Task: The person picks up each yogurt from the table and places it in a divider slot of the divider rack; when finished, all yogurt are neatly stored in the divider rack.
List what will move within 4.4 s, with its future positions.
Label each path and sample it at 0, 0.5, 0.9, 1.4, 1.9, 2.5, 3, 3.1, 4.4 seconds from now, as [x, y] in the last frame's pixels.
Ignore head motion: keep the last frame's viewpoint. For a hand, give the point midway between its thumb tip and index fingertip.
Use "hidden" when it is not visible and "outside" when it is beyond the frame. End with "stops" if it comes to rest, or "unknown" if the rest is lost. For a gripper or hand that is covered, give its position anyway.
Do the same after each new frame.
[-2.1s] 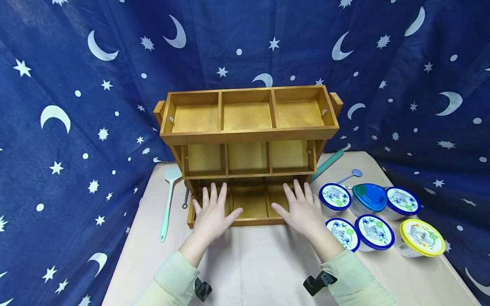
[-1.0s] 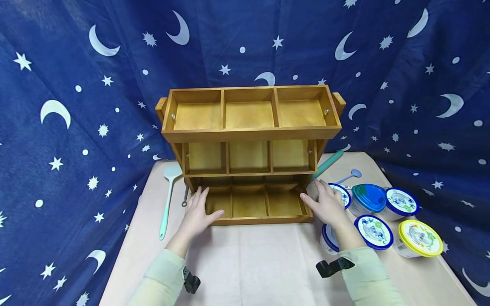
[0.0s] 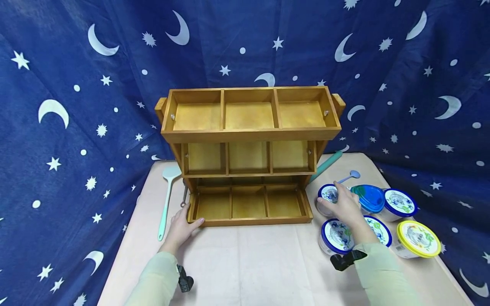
yogurt cup with blue-rimmed lid: [331, 199] [331, 199] [331, 199] [330, 198] [330, 199] [330, 198] [330, 197] [331, 196] [327, 189]

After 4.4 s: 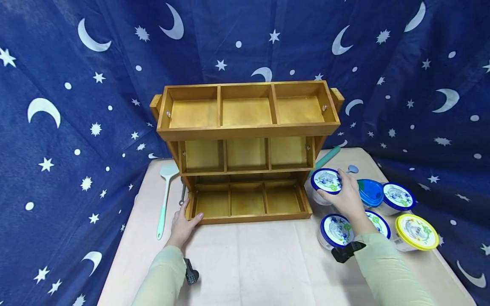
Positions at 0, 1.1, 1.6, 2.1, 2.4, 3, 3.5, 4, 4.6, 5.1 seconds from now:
yogurt cup with blue-rimmed lid: [325, 184] [296, 194] [290, 192] [287, 192] stops
right hand: [337, 181] [304, 193] [298, 192] [295, 191] [295, 193] [296, 195] [308, 192] [322, 194] [331, 207] [335, 217]

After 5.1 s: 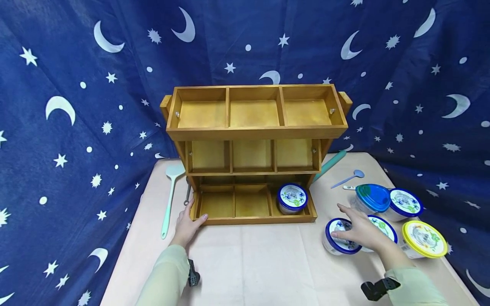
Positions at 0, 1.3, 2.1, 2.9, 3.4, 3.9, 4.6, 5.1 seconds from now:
yogurt cup with blue-rimmed lid: [341, 237] [336, 235] [326, 232] [326, 232] [323, 231] [310, 230] [292, 230] [278, 220]
right hand: [341, 221] [339, 233] [330, 230] [330, 233] [327, 232] [313, 230] [294, 231] [281, 221]

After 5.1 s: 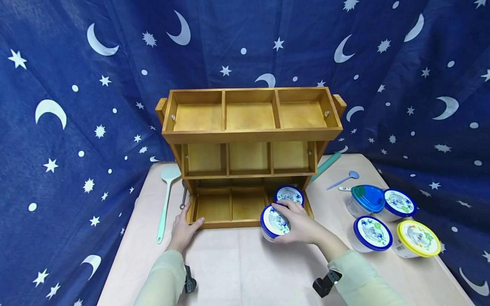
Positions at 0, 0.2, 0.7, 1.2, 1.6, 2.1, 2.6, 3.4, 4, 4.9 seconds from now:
yogurt cup with blue-rimmed lid: [276, 223] [272, 219] [265, 209] [257, 203] [256, 199] [251, 200] [249, 202] stops
right hand: [278, 224] [274, 220] [266, 210] [258, 204] [257, 200] [252, 200] [251, 203] [252, 204] [255, 206] [267, 207]

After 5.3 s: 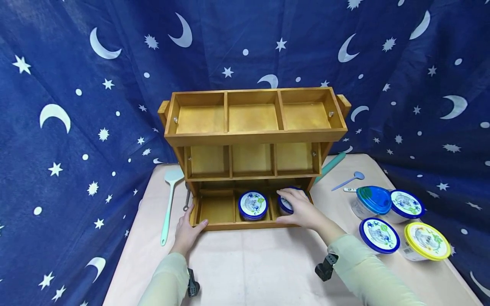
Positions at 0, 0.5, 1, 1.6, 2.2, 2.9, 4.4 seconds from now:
right hand: [282, 208] [297, 207] [314, 205] [331, 206] [349, 206] [366, 216] [368, 228]

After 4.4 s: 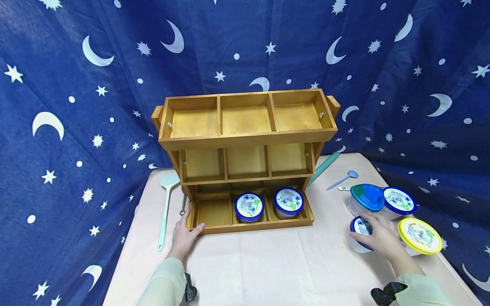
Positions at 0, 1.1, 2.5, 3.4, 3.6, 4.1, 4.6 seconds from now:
yogurt cup with blue-rimmed lid: [364, 234] [339, 225] [335, 221] [326, 211] [325, 210] [323, 210] [308, 208]
right hand: [363, 225] [338, 218] [341, 221] [332, 211] [330, 209] [327, 208] [312, 207]

